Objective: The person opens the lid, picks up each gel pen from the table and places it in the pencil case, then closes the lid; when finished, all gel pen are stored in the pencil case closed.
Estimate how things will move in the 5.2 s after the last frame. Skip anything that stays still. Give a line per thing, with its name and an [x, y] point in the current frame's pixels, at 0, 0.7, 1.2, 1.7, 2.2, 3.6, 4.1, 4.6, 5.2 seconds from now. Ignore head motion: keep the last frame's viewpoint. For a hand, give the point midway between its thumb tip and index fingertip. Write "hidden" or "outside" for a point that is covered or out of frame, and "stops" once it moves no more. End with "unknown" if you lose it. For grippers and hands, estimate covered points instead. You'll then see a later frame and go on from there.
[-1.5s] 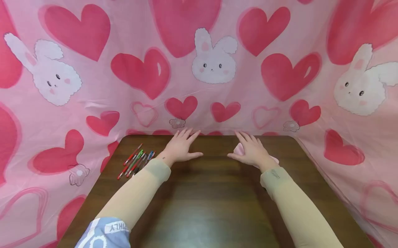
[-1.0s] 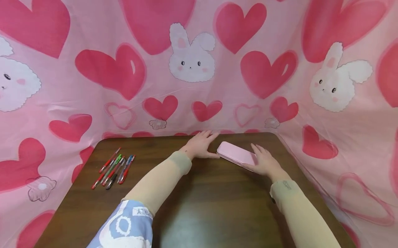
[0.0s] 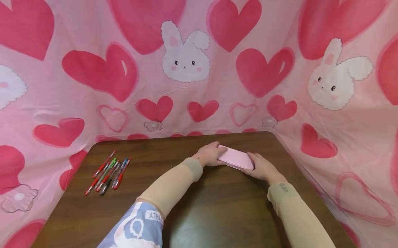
pink pencil case: [235, 158] [210, 165] [193, 173] [180, 181] [178, 182] [174, 184] [173, 181] [172, 178] [172, 175]
left hand: [227, 158] [199, 167] [182, 179] [171, 187] [171, 190] [166, 180] [160, 167] [152, 159] [98, 163]
right hand: [245, 163] [220, 167] [204, 175] [190, 182] [188, 183] [188, 179] [188, 179] [189, 177] [191, 174]

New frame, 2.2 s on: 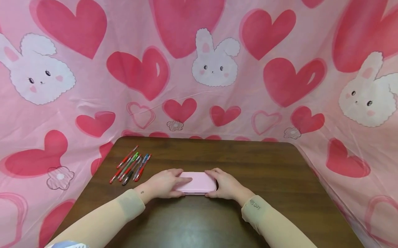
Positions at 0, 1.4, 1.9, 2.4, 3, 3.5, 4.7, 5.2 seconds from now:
pink pencil case: [195, 183] [192, 184] [190, 181] [190, 178] [190, 174] stops
red gel pen: [127, 156] [127, 156] [127, 156] [127, 156] [127, 156] [127, 156] [134, 151] [157, 152]
left hand: [188, 189] [184, 179] [179, 166] [173, 157] [123, 155] [118, 162] [126, 159] [148, 159]
right hand: [205, 185] [206, 181] [206, 180] [207, 179] [209, 176] stops

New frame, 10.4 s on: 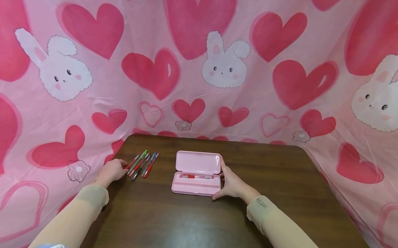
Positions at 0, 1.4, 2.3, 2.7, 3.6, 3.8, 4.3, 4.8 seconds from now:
red gel pen: [129, 165] [159, 158] [189, 166] [196, 172] [196, 179] stops
left hand: [124, 169] [154, 163] [182, 172] [190, 177] [192, 183] [191, 183] [191, 183] [191, 176]

